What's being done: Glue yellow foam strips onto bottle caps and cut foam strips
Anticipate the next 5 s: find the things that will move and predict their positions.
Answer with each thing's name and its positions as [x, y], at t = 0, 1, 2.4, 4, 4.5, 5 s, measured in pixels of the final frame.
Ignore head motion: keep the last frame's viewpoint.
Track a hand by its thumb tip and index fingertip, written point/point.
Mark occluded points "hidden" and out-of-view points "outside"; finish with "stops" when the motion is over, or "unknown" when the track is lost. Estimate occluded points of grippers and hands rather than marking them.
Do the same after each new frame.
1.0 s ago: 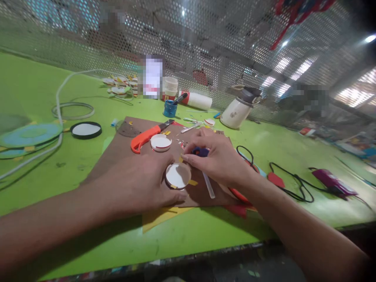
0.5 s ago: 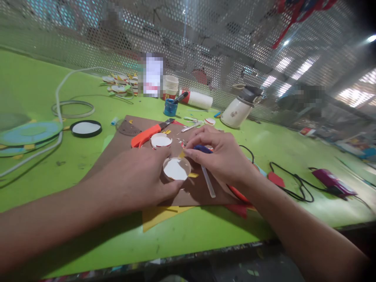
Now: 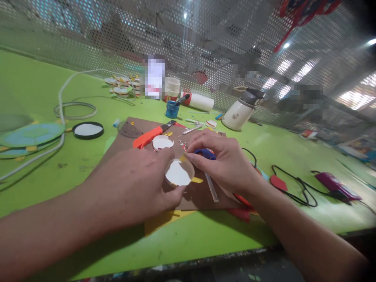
white round cap with yellow foam tabs: [179, 172] [178, 173] [180, 178] [179, 180] stops
small yellow foam strip: [183, 158] [182, 159] [188, 159] [186, 161] [189, 167] [192, 173]
left hand: [178, 182]/[175, 162] [179, 184]/[175, 163] [181, 188]/[179, 163] [178, 191]/[175, 167] unknown
right hand: [189, 154]/[188, 159] [190, 155]/[187, 160] [188, 160]/[180, 144] [187, 163]/[175, 148] [203, 144]/[196, 140] [210, 133]/[208, 138]

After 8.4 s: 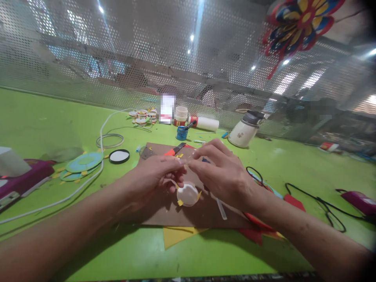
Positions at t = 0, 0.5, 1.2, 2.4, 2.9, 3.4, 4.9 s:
blue hot glue gun: [205, 161] hidden hidden [216, 173] [239, 163] [230, 180] [236, 166]
small yellow foam strip: hidden [191, 160] [193, 176] [184, 187] [183, 187] [182, 188] hidden
left hand: [188, 162]/[186, 173] [190, 163]/[186, 169] [199, 174]/[194, 177] [183, 191]/[180, 197] unknown
right hand: [197, 166]/[190, 170] [203, 166]/[196, 163] [196, 178]/[196, 185] [221, 181]/[211, 171] [243, 172]/[235, 178] [236, 191]/[229, 196] [243, 176]/[237, 184]

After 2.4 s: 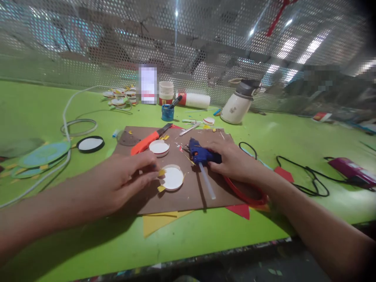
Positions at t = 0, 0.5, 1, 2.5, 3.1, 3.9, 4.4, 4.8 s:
white round cap with yellow foam tabs: [172, 178] [172, 178] [172, 178] [172, 178] [172, 178] [171, 173] [176, 176] [181, 178]
blue hot glue gun: [203, 154] [225, 139] [216, 159] [221, 143] [226, 143] [222, 148] [214, 156] [212, 149]
right hand: [209, 161]/[199, 152] [229, 150]/[220, 157] [222, 171]/[215, 176] [229, 154]/[224, 163] [235, 154]/[230, 164] [229, 161]/[225, 171] [221, 170]/[213, 170] [214, 163]/[211, 163]

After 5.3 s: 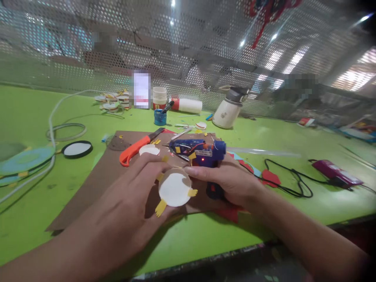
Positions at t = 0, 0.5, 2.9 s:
white round cap with yellow foam tabs: [175, 187] [182, 184] [153, 174]
blue hot glue gun: [200, 151] [207, 147] [203, 167]
left hand: [176, 199]/[176, 175] [181, 193]/[182, 163] [158, 181]/[155, 173]
right hand: [185, 170]/[182, 171] [190, 168]/[193, 169] [202, 180]/[206, 186]

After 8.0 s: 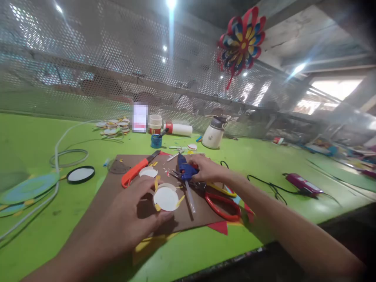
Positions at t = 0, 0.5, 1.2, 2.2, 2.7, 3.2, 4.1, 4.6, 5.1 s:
white round cap with yellow foam tabs: [166, 197] [165, 195] [177, 213] [178, 216] [176, 210] [178, 215] [172, 211] stops
blue hot glue gun: [186, 168] [184, 158] [187, 159] stops
small yellow foam strip: hidden hidden [172, 184] [178, 188] [175, 185] [176, 188] [172, 195] [171, 198] [171, 199]
left hand: [169, 206]/[163, 197] [170, 203]/[164, 192] [179, 234]/[181, 194] [180, 235]/[184, 202] [178, 227]/[181, 194] [179, 234]/[183, 200] unknown
right hand: [191, 177]/[189, 168] [187, 161]/[186, 157] [179, 183]/[178, 182] [179, 180]/[180, 188] [185, 173]/[187, 177] [176, 191]/[177, 191] [176, 190]/[179, 195] [174, 195]/[177, 199] [174, 195]/[177, 200]

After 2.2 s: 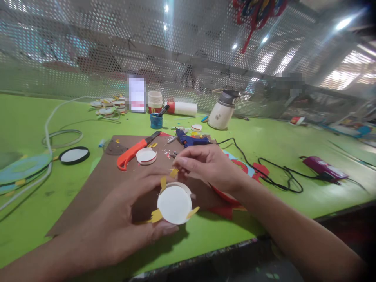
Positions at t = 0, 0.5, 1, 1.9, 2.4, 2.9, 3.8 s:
white round cap with yellow foam tabs: [175, 203] [171, 196] [174, 201] [169, 196] stops
small yellow foam strip: [175, 172] [170, 168] [172, 172] [169, 179] [167, 182] stops
left hand: [175, 223]/[181, 187] [173, 215]/[179, 178] [175, 221]/[181, 185] unknown
right hand: [176, 163]/[178, 171] [183, 154]/[186, 160] [171, 175]/[174, 175] [173, 173]/[177, 179] [171, 179]/[174, 183] [172, 179]/[175, 184] [175, 179]/[174, 182]

